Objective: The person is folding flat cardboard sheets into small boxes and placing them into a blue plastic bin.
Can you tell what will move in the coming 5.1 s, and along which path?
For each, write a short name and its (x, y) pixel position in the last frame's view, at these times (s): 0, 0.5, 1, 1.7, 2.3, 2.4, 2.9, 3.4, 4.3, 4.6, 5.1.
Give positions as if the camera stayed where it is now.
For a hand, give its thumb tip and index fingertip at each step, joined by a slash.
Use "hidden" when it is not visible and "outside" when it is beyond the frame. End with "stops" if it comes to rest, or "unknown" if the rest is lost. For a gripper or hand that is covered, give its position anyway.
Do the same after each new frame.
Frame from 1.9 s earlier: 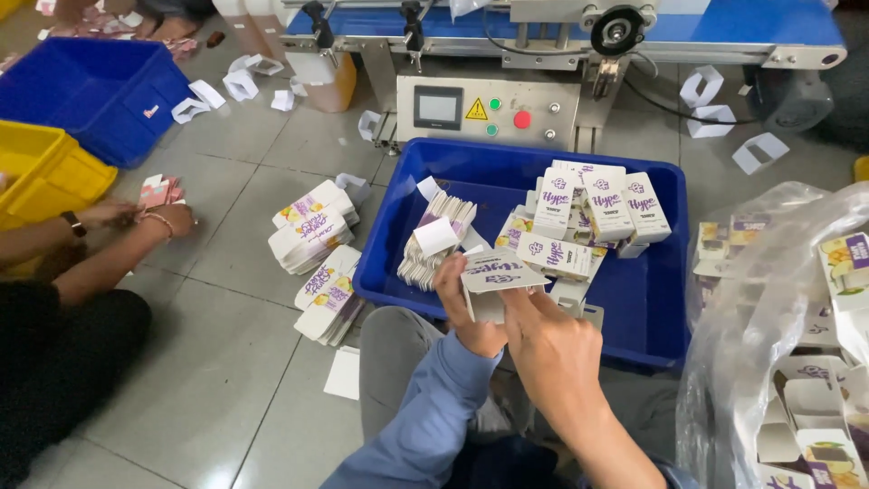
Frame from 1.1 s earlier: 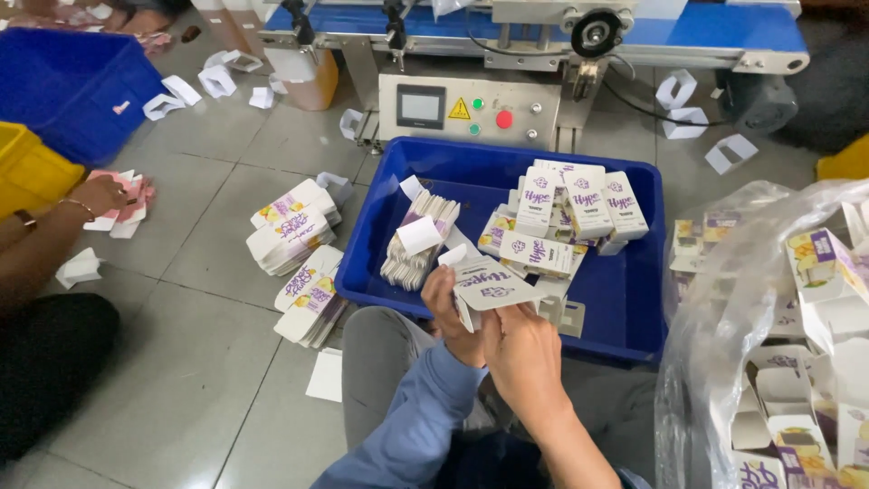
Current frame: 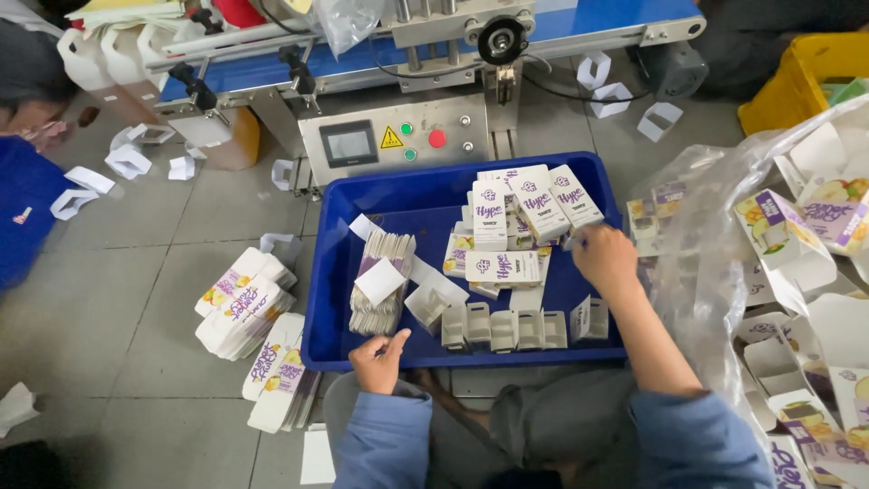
white and purple printed carton: (539, 202) (541, 208) (321, 313) (302, 331) (343, 298) (368, 303) (416, 316) (414, 317) (412, 312) (447, 292) (591, 271)
white cardboard insert: hidden hidden hidden (379, 279) (439, 256) (464, 275) (430, 320) hidden hidden hidden hidden
left hand: (409, 333)/(401, 349) (377, 323)/(382, 325) (334, 312)/(320, 317) (307, 328)/(308, 333) (381, 310)/(343, 304) (402, 315)/(363, 303) (421, 326)/(400, 316) (418, 319)/(396, 318) (416, 317)/(394, 317) (447, 328)/(398, 305) (416, 309)/(409, 306)
right hand: (584, 245)/(581, 245) (545, 229)/(574, 214) (392, 294)/(382, 285) (399, 278)/(401, 278) (438, 266)/(434, 252) (463, 290)/(470, 267) (449, 331)/(424, 329) (421, 320)/(413, 320) (413, 322)/(415, 328) (454, 315)/(458, 296) (601, 285)/(606, 276)

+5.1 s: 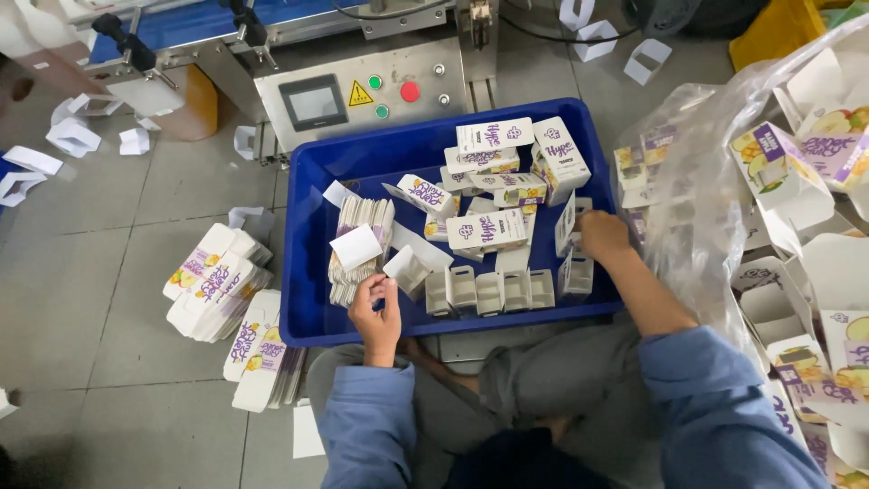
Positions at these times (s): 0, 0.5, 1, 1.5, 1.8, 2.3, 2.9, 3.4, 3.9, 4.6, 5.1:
white and purple printed carton: (573, 225) (573, 243) stops
white and purple printed carton: (559, 158) (559, 155) (560, 150) (307, 309) (313, 314) (384, 271) (434, 293) (431, 287) (431, 285) (475, 271) (566, 187)
white cardboard insert: (356, 246) (356, 246) (356, 246) (356, 249) (361, 253) (469, 202) (437, 294) hidden hidden hidden hidden
left hand: (392, 278)/(384, 275) (337, 284)/(349, 282) (332, 282)/(336, 275) (299, 292)/(288, 304) (305, 311)/(300, 313) (400, 281)/(342, 256) (444, 282)/(397, 274) (444, 283)/(399, 275) (440, 299)/(395, 274) (477, 299)/(444, 271) (447, 269)/(416, 247)
right hand: (583, 239)/(588, 229) (560, 185)/(577, 165) (557, 179)/(590, 154) (361, 263)/(348, 232) (369, 267)/(353, 230) (457, 221)/(465, 194) (443, 307)/(434, 289) (445, 305)/(421, 294) (432, 294)/(431, 295) (466, 300)/(473, 277) (594, 204)/(578, 194)

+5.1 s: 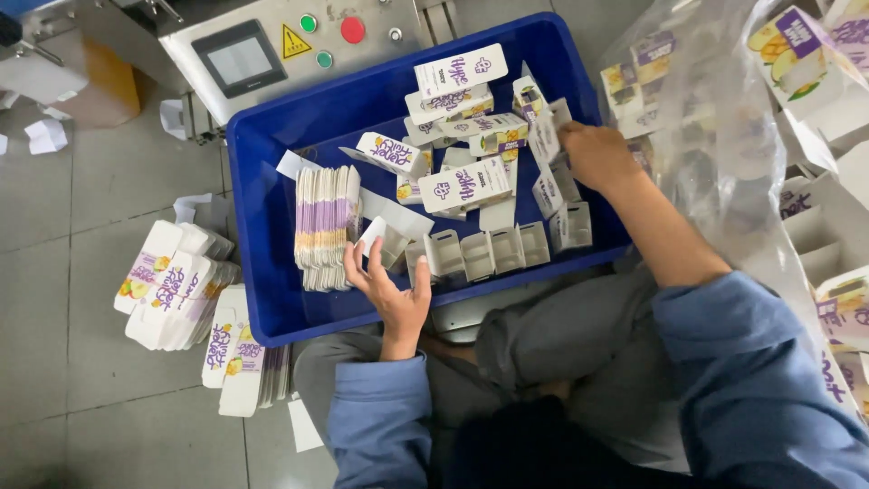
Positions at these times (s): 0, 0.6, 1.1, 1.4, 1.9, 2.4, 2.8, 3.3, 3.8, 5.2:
white and purple printed carton: (549, 133) (555, 160) stops
white and purple printed carton: (464, 185) (459, 191) (514, 156) (496, 182) (543, 214) stops
small stack of white cards: (304, 424) (304, 424) (304, 424) (304, 424) (304, 424) (313, 408) (313, 419) (309, 431) (453, 319) (491, 318)
left hand: (423, 256)/(382, 238) (389, 246)/(347, 236) (388, 249)/(350, 238) (356, 255)/(322, 252) (310, 417)/(285, 419) (328, 416)/(318, 410) (340, 431)/(301, 420) (337, 440)/(286, 430) (478, 333)/(417, 298) (466, 312)/(473, 293)
right hand: (582, 152)/(563, 143) (497, 195)/(470, 162) (500, 169)/(513, 101) (506, 206)/(532, 131) (470, 321)/(459, 318) (475, 322)/(464, 319) (477, 326)/(467, 323) (473, 328)/(464, 324) (493, 334)/(477, 307) (496, 300)/(492, 284)

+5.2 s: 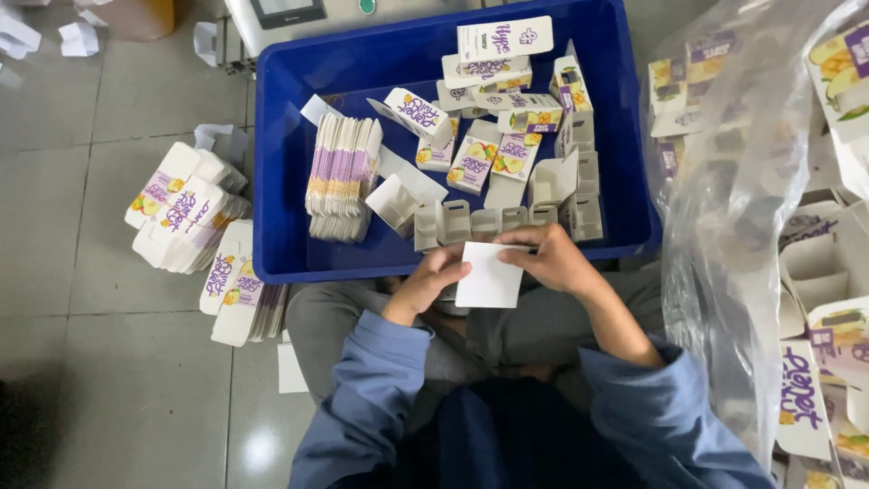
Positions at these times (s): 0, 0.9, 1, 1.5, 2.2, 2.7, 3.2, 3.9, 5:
small stack of white cards: (490, 274) (480, 274) (479, 276) (473, 281) (477, 280) (480, 278) (477, 254) (472, 266) (456, 271)
left hand: (467, 265)/(477, 250) (455, 261)/(459, 250) (454, 260)/(461, 252) (464, 276)/(460, 286) (458, 257)/(457, 265) (461, 275)/(462, 268) (449, 259)/(448, 270) (450, 254)/(442, 256) (430, 261)/(470, 236)
right hand: (499, 258)/(497, 242) (489, 252)/(482, 241) (487, 253)/(483, 242) (479, 277)/(489, 286) (480, 258)/(488, 262) (498, 271)/(492, 266) (498, 285)/(525, 258) (483, 248)/(473, 235) (472, 265)/(461, 235)

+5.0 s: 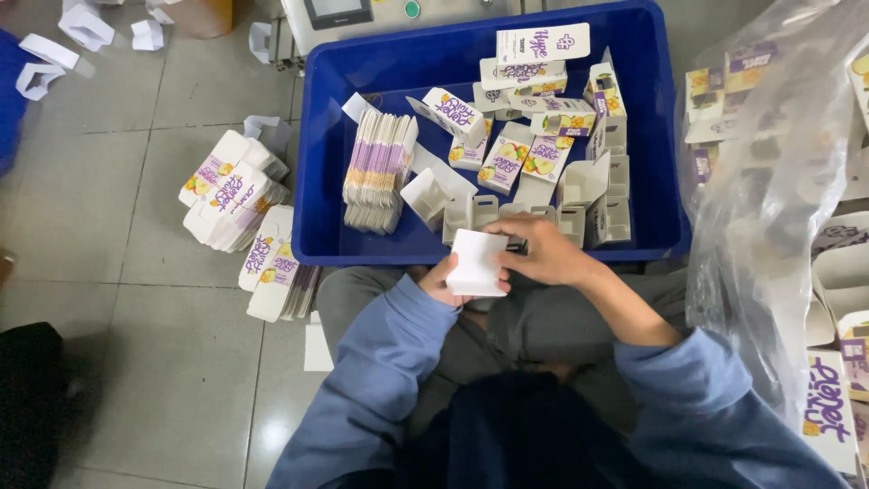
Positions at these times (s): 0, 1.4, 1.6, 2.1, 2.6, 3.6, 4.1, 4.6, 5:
white and purple printed carton: (582, 182) (582, 182) (582, 182) (582, 182) (582, 182) (582, 182) (582, 182) (587, 180) (573, 146)
small stack of white cards: (478, 264) (488, 276) (485, 280) (488, 279) (497, 277) (258, 280) stops
left hand: (453, 255)/(492, 233) (472, 249)/(470, 254) (479, 260)/(475, 266) (472, 278)/(478, 272) (470, 267)/(481, 258) (245, 291)/(221, 293) (339, 215)/(345, 232) (357, 197)/(377, 209) (402, 202)/(388, 190)
right hand: (494, 259)/(484, 229) (501, 249)/(505, 253) (497, 263)/(503, 269) (507, 278)/(499, 271) (521, 255)/(505, 254) (564, 230)/(556, 225) (635, 164)/(643, 172) (612, 175)/(618, 175) (608, 138)/(606, 138)

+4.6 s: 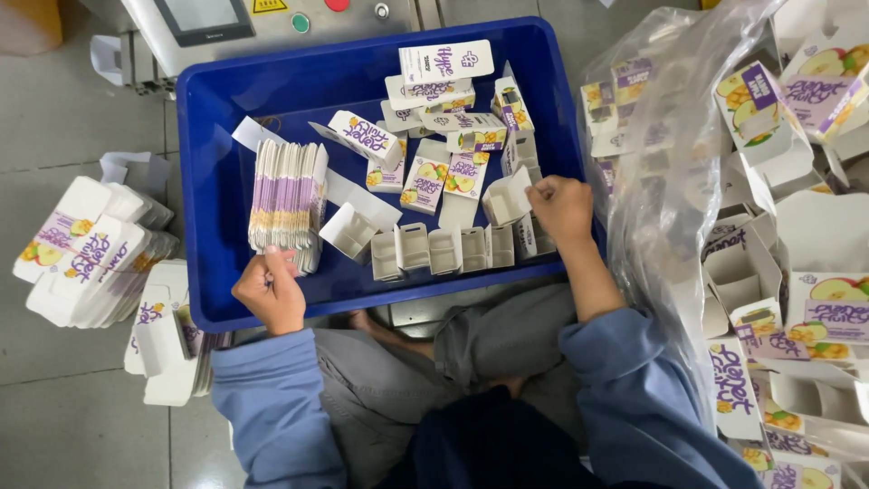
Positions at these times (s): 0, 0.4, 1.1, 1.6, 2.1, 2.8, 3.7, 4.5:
white and purple printed carton: (509, 198) (495, 176) (451, 247) (509, 233) (500, 235) (468, 238) (395, 246) (393, 257)
small stack of white cards: (160, 342) (160, 342) (160, 342) (131, 303) (274, 192) (274, 201) stops
white cardboard insert: hidden hidden hidden hidden hidden (466, 318) (538, 250) hidden
left hand: (271, 246)/(296, 256) (325, 250)/(307, 238) (249, 312)/(199, 298) (118, 321)/(107, 327) (254, 203)/(249, 194) (460, 290)/(466, 286) (378, 274)/(345, 285) (380, 289)/(368, 255)
right hand: (532, 194)/(538, 193) (529, 168)/(527, 169) (451, 263)/(492, 201) (509, 246)/(562, 204) (500, 256)/(554, 206) (464, 267)/(512, 186) (563, 253)/(570, 239) (420, 291)/(387, 284)

